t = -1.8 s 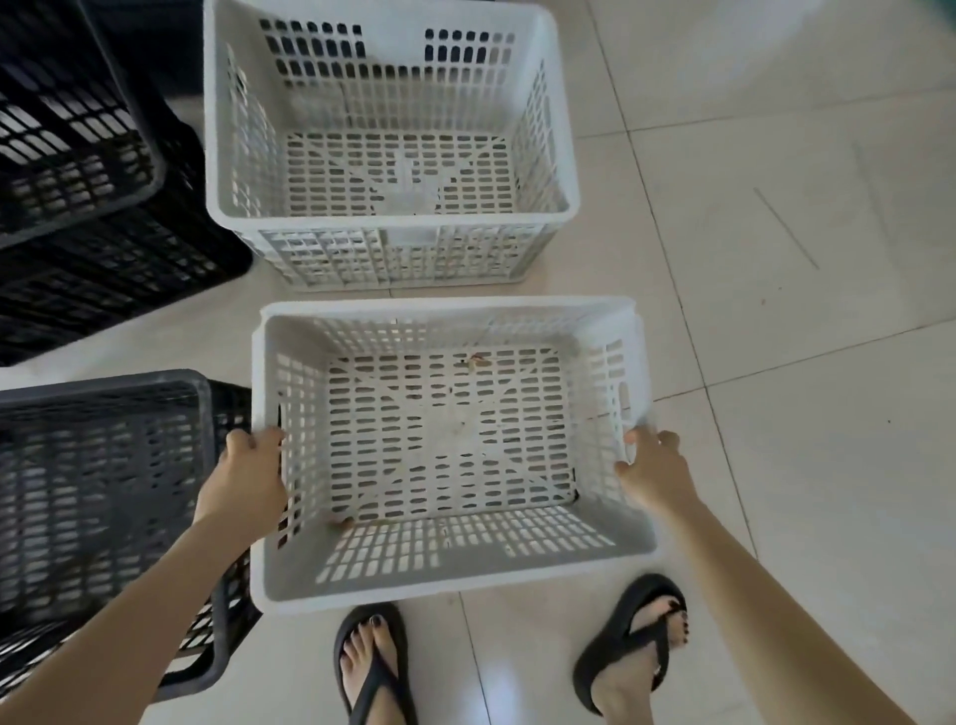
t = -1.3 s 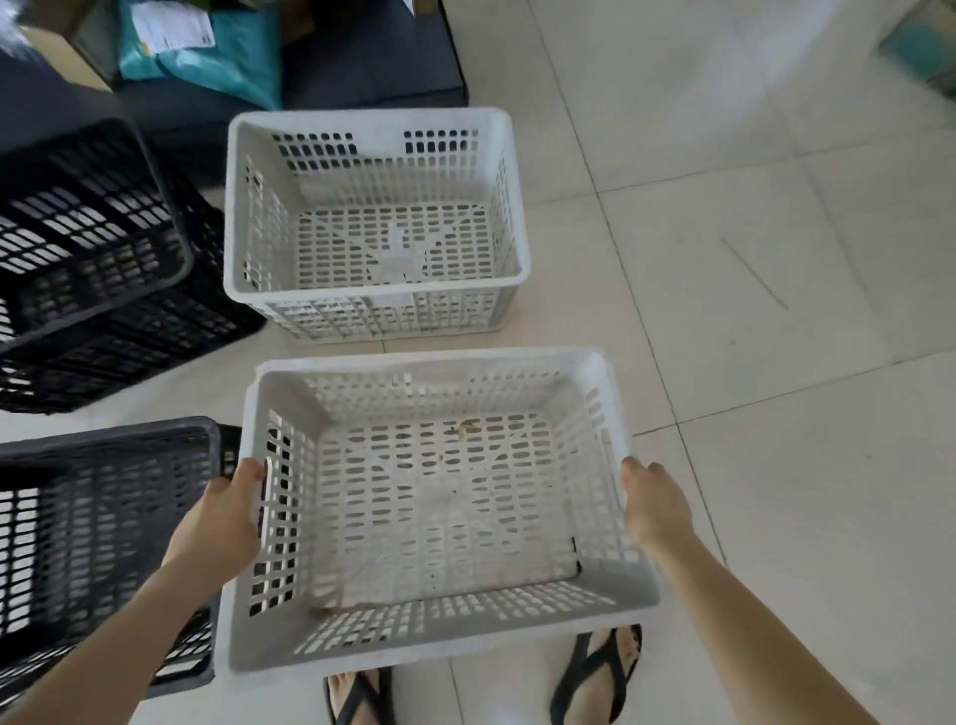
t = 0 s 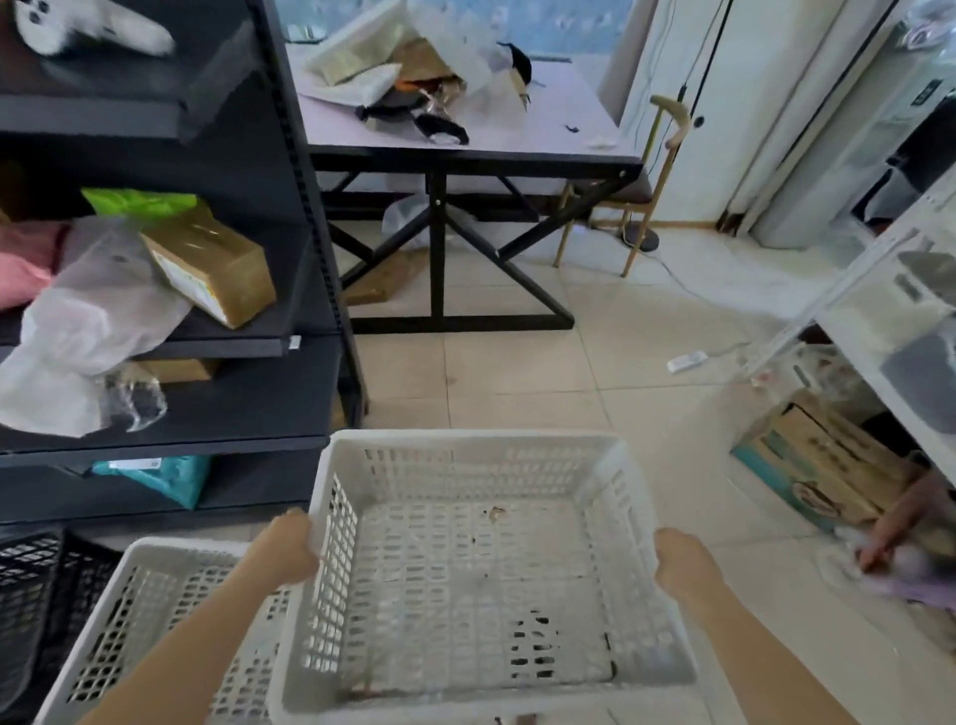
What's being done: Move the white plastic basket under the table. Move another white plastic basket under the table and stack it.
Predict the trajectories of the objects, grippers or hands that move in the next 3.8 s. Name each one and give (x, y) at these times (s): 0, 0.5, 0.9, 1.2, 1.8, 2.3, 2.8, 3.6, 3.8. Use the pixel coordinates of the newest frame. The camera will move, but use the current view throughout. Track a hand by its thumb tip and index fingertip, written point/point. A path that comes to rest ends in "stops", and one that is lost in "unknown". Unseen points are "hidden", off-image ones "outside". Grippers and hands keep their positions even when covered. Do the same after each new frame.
white plastic basket: (478, 580) (510, 386) (494, 329) (489, 335) (487, 347) (496, 340) stops
left hand: (304, 561)/(300, 542) (394, 391)/(382, 390) (409, 330)/(397, 328) (413, 336)/(402, 335) (426, 349)/(411, 347) (443, 323)/(436, 329) (455, 264)/(444, 269) (52, 684)/(8, 657) outside
right hand: (669, 556)/(660, 540) (625, 364)/(630, 348) (581, 317)/(589, 314) (560, 323)/(570, 321) (550, 340)/(561, 339) (535, 312)/(537, 314) (547, 260)/(548, 265) (314, 432)/(294, 402) (139, 627)/(112, 576)

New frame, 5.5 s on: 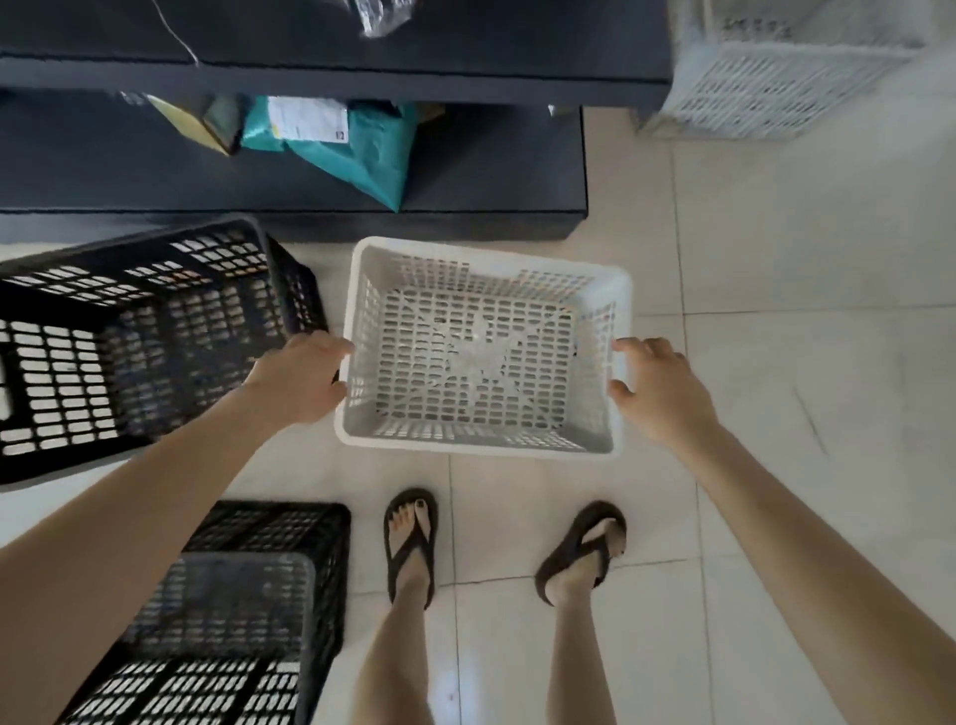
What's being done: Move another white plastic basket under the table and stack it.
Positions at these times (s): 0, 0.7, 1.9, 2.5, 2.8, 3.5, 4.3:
white plastic basket: (481, 351) (483, 355) outside outside outside outside outside
left hand: (339, 381)/(350, 343) (358, 366)/(353, 343) (743, 288)/(696, 200) outside outside outside outside
right hand: (617, 379)/(619, 340) (607, 392)/(607, 364) outside outside outside outside outside

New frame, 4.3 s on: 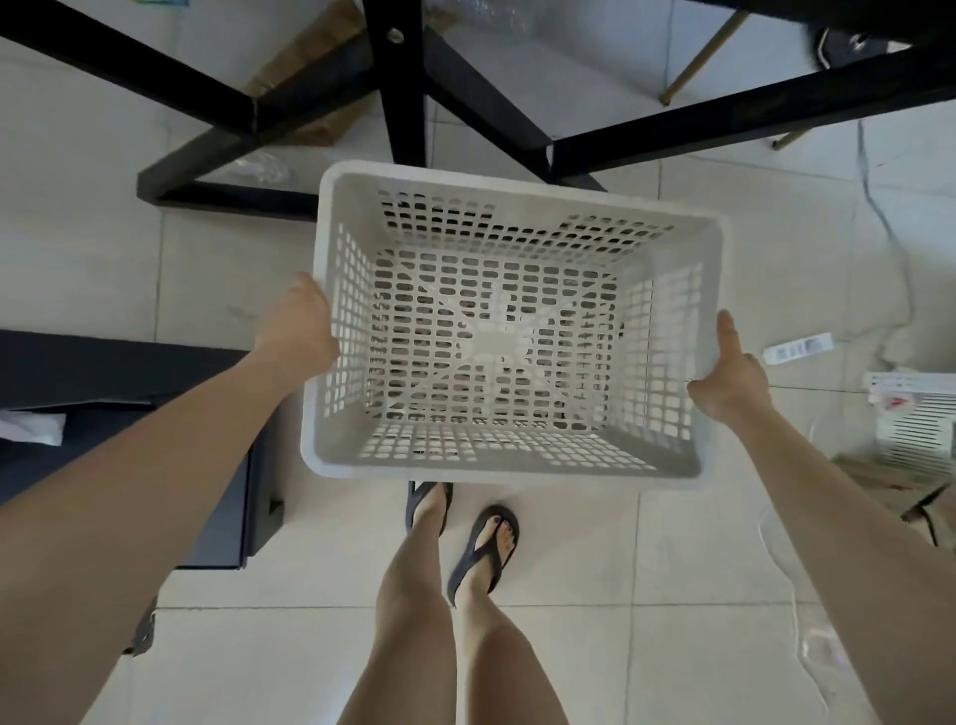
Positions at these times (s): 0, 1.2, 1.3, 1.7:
white plastic basket: (505, 332) (519, 346) (524, 353) (551, 418)
left hand: (321, 340)/(301, 297) (343, 391)/(304, 321) (350, 413)/(315, 347) (289, 638)/(263, 587)
right hand: (702, 388)/(728, 309) (698, 388)/(713, 319) (688, 389)/(692, 324) (579, 490)/(554, 424)

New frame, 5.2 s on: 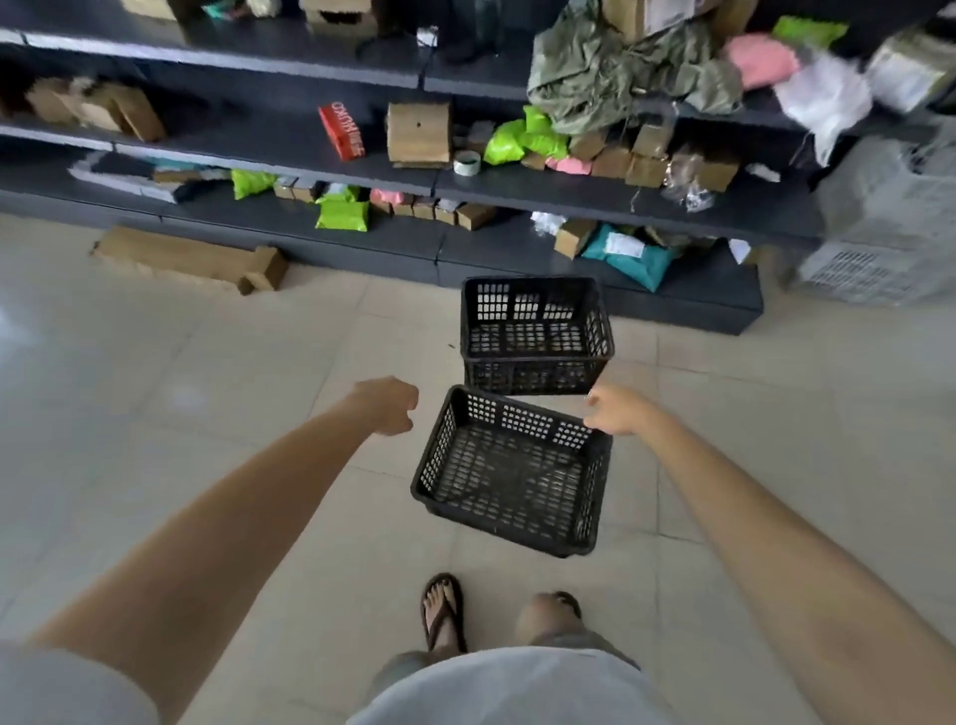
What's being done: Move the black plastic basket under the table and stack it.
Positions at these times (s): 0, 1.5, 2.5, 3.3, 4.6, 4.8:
black plastic basket: (515, 471) (511, 469) (547, 466) (753, 400) outside outside
left hand: (408, 417)/(411, 400) (436, 453)/(444, 437) (460, 403)/(470, 396) (671, 282)/(681, 258) outside outside
right hand: (587, 421)/(589, 407) (579, 492)/(591, 482) (661, 494)/(659, 474) outside outside outside

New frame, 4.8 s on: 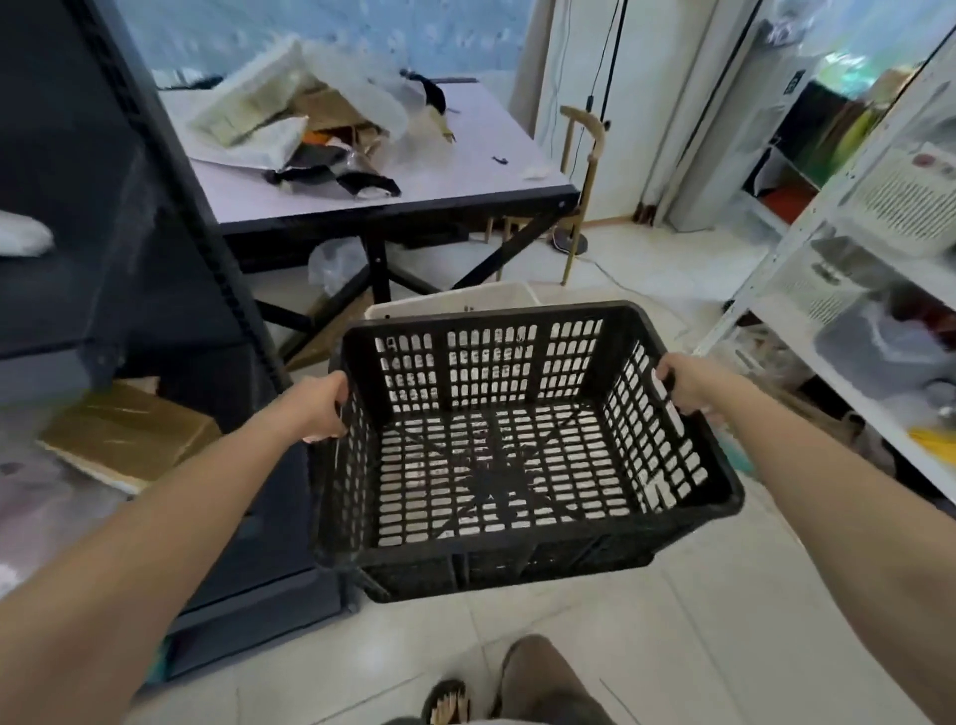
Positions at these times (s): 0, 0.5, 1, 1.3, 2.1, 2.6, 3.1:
black plastic basket: (508, 453) (495, 284) (475, 257) (477, 258) (479, 264) stops
left hand: (341, 429)/(342, 404) (373, 292)/(369, 272) (367, 268)/(364, 253) (374, 269)/(371, 255) (376, 275)/(373, 262) stops
right hand: (691, 405)/(662, 376) (614, 242)/(593, 235) (575, 226)/(562, 223) (576, 235)/(562, 227) (580, 240)/(566, 230) stops

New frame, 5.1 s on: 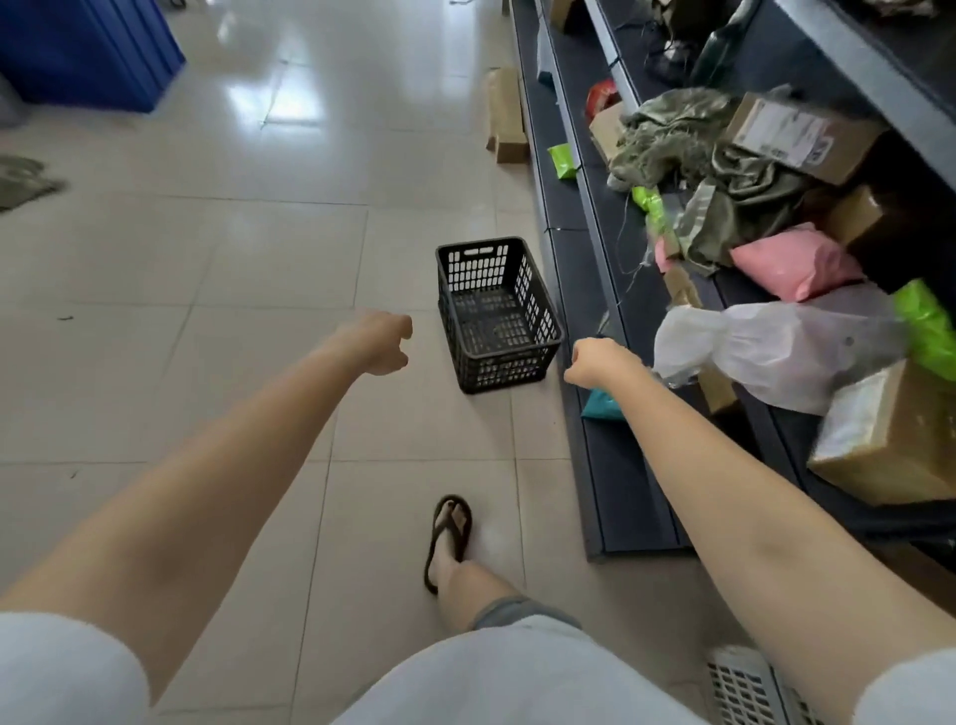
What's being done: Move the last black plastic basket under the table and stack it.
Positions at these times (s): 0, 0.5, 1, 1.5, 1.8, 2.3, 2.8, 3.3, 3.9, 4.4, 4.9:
black plastic basket: (496, 314) (496, 314) (496, 314) (496, 314) (496, 314) (494, 313) (490, 317) (478, 304) (479, 299) (475, 334) (463, 496)
left hand: (400, 352)/(402, 328) (382, 207)/(387, 197) (411, 137)/(421, 137) (452, 160)/(453, 165) (466, 195)/(470, 198) (466, 237)/(478, 238) (469, 237)/(478, 241) (469, 215)/(484, 211) (459, 181)/(473, 178) (462, 181)/(476, 179) (481, 293)/(484, 281)
right hand: (574, 372)/(579, 367) (531, 230)/(533, 229) (500, 205)/(511, 212) (503, 232)/(510, 240) (498, 271)/(507, 280) (495, 320)/(508, 327) (493, 339)/(506, 344) (486, 334)/(501, 336) (470, 326)/(485, 328) (427, 384)/(445, 389) outside/(402, 715)

